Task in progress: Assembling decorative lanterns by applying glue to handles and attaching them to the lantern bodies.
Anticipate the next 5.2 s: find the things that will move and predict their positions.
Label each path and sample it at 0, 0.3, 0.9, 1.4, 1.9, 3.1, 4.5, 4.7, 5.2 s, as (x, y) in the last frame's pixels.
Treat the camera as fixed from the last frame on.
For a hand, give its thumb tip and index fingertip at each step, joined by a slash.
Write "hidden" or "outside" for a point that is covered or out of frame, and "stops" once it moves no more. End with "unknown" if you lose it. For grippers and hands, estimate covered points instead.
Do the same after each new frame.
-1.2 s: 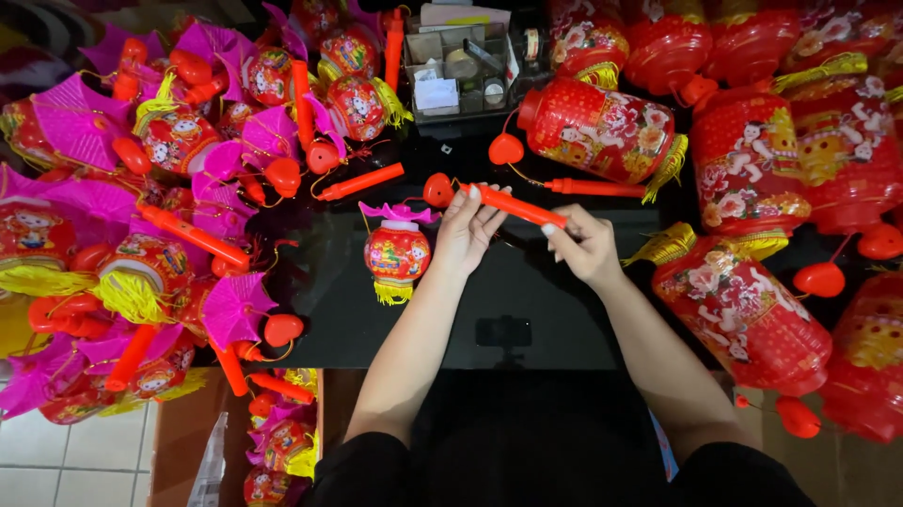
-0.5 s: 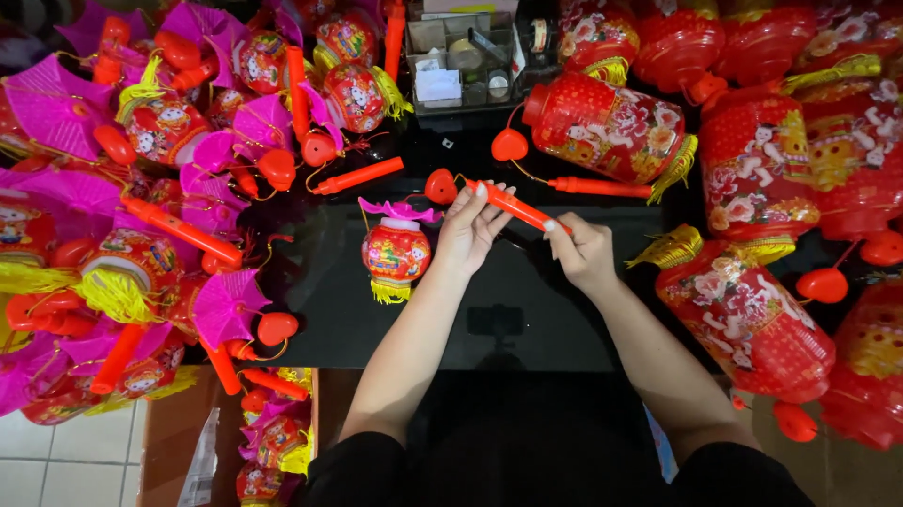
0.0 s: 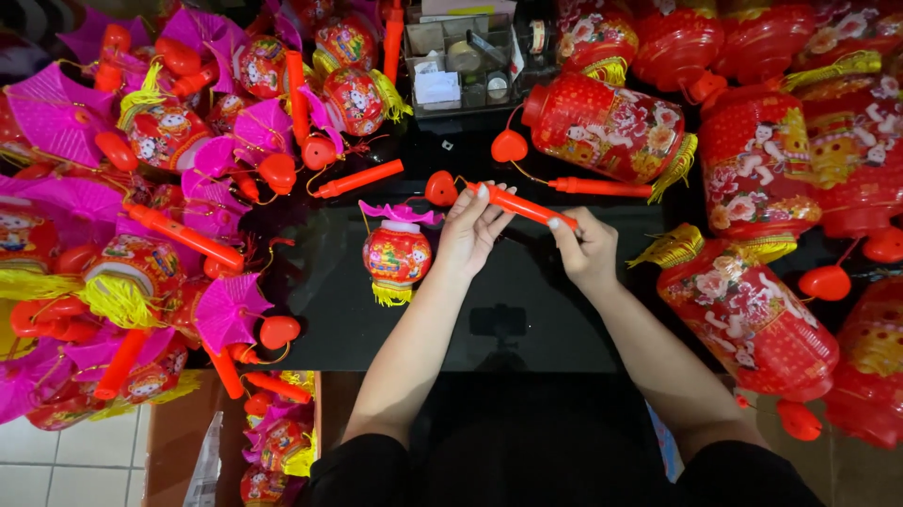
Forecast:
red plastic tube handle: (525, 207) (525, 209) (524, 211) (529, 211) (511, 233) (562, 229) (538, 217) (535, 207) (555, 194)
small round red lantern with magenta top and yellow tassel: (397, 255) (397, 255) (397, 255) (397, 255) (397, 255) (408, 238) (399, 237) (387, 241) (369, 248)
red plastic heart ornament on a string: (442, 189) (442, 189) (442, 189) (442, 189) (442, 189) (488, 205) (473, 192) (453, 178) (449, 192)
small blue and white battery: hidden hidden hidden hidden hidden (505, 256) (528, 220) (527, 211) (518, 197)
left hand: (483, 189)/(490, 182) (483, 188)/(490, 181) (486, 188)/(491, 184) (485, 189)/(493, 185) (477, 184)/(490, 190) (527, 207)/(539, 233) (499, 195)/(509, 203) (481, 186)/(485, 191) (501, 195)/(500, 193)
right hand: (551, 220)/(554, 226) (549, 226)/(553, 226) (535, 224)/(543, 228) (541, 227)/(550, 216) (524, 252)/(519, 248) (592, 216)/(575, 210) (524, 232)/(534, 210) (521, 220)/(532, 203) (537, 192)/(542, 185)

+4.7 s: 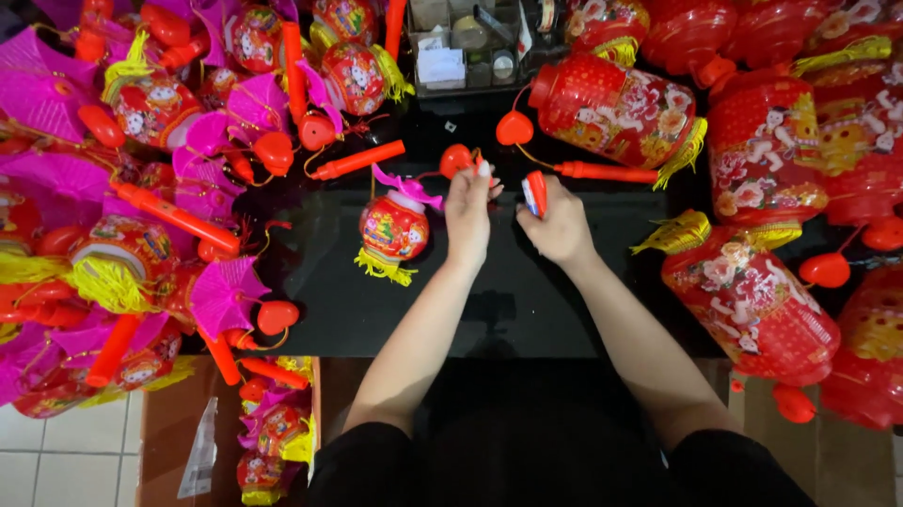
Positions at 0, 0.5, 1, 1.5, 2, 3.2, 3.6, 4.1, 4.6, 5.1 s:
red plastic tube handle: (538, 192) (562, 177) (497, 195) (496, 194) (495, 194) (494, 192) stops
small round red lantern with magenta top and yellow tassel: (394, 225) (375, 233) stops
red plastic heart ornament on a string: (456, 161) (452, 175) (423, 168) stops
left hand: (484, 169)/(487, 174) (504, 178)/(502, 177) (457, 159)/(469, 154) (463, 163)/(471, 154) (464, 164)/(467, 161) (458, 163)/(465, 154) (460, 164)/(465, 156) (462, 164)/(467, 155) stops
right hand: (523, 204)/(534, 187) (543, 175)/(549, 168) (504, 212)/(509, 204) (507, 215)/(512, 201) (505, 211)/(515, 200) (504, 214)/(522, 199) (507, 206)/(518, 192) (512, 202)/(516, 205) (514, 197)/(518, 206) (514, 198)/(517, 199)

